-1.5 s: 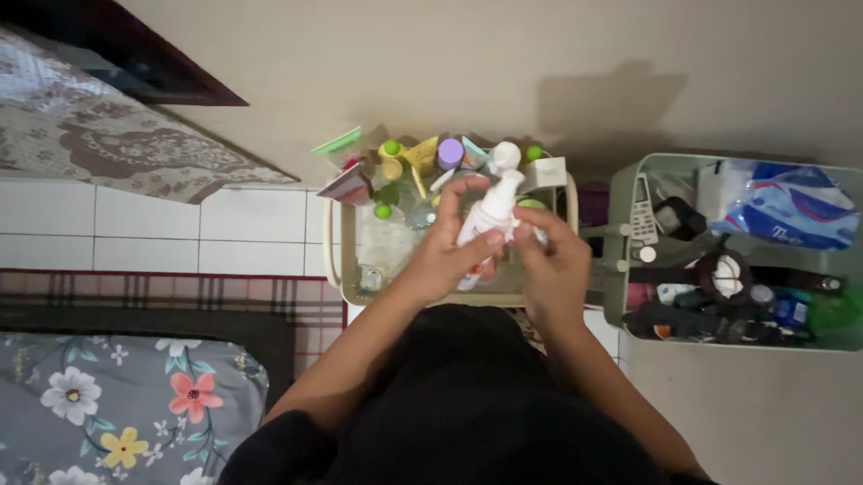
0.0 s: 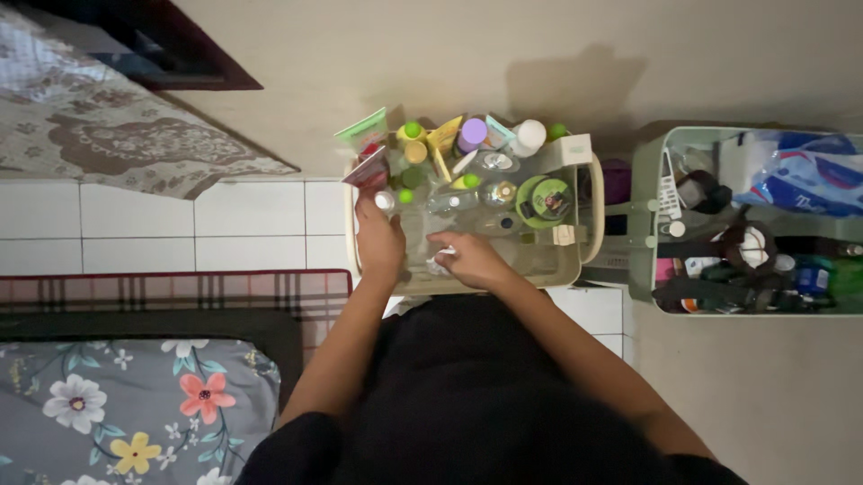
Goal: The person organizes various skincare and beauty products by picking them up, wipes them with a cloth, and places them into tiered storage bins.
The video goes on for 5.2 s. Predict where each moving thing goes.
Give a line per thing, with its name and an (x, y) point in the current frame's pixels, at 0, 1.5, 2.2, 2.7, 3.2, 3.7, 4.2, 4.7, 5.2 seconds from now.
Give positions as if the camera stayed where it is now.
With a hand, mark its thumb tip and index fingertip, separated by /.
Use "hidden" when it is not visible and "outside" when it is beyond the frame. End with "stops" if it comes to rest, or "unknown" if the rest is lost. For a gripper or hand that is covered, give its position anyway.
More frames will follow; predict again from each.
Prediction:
dark square perfume bottle: (809, 248) (809, 248) outside (791, 267) (702, 240) (558, 236) (504, 231) (479, 253) (475, 285)
crumpled white wiping tissue: (442, 255) hidden hidden outside (814, 242) (616, 249) (520, 236) (525, 245) (482, 292)
left hand: (397, 218)/(370, 193) (797, 266)/(810, 252) (848, 277)/(859, 242) outside/(856, 255) (751, 271)/(725, 230) (597, 258)/(574, 221) (479, 235)/(504, 226) (460, 239)/(471, 224) (469, 268)/(462, 240)
right hand: (436, 259)/(429, 239) outside outside outside (797, 254)/(820, 248) (622, 265)/(617, 268) (538, 259)/(523, 252) (537, 239)/(525, 235) (484, 278)/(470, 272)

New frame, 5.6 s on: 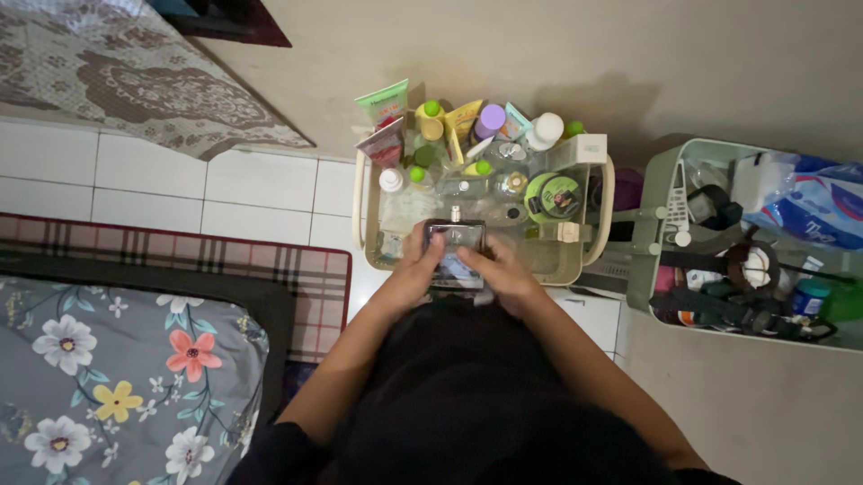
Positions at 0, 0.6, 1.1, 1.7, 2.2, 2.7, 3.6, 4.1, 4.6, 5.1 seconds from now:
dark square perfume bottle: (454, 253) (421, 219) (411, 207) (385, 193) stops
crumpled white wiping tissue: (458, 267) hidden hidden hidden (592, 257) (730, 292) (766, 298) (772, 285) (774, 264) (753, 295)
dark round holder with white wads: (752, 268) (752, 268) (752, 268) (752, 268) (752, 268) (752, 268) (750, 291) (755, 270) (760, 253) (745, 290)
left hand: (438, 238)/(436, 224) (409, 231)/(402, 203) (397, 214)/(381, 199) (468, 233)/(473, 213) unknown
right hand: (465, 251)/(455, 246) (425, 230)/(432, 205) (418, 220)/(425, 193) (449, 217)/(455, 194) (593, 247)/(593, 237) (734, 275)/(736, 264) (752, 312)/(779, 281) (765, 290)/(790, 272) (775, 272)/(796, 252) (760, 305)/(768, 283)

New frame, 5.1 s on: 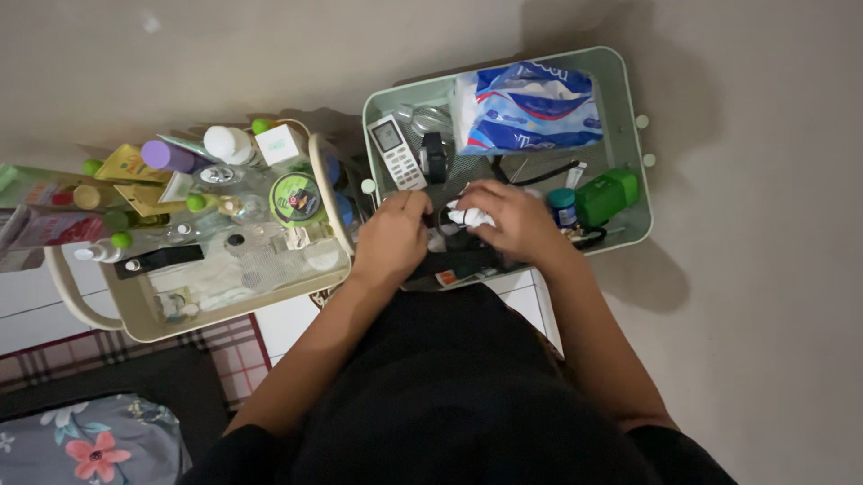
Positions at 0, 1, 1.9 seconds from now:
blue and white tissue pack: (529, 109) (528, 98) (286, 222)
left hand: (421, 222)/(425, 209) (413, 223)/(419, 200) (210, 261)/(171, 209)
right hand: (470, 229)/(463, 205) (554, 133)/(556, 103) (332, 276)/(305, 265)

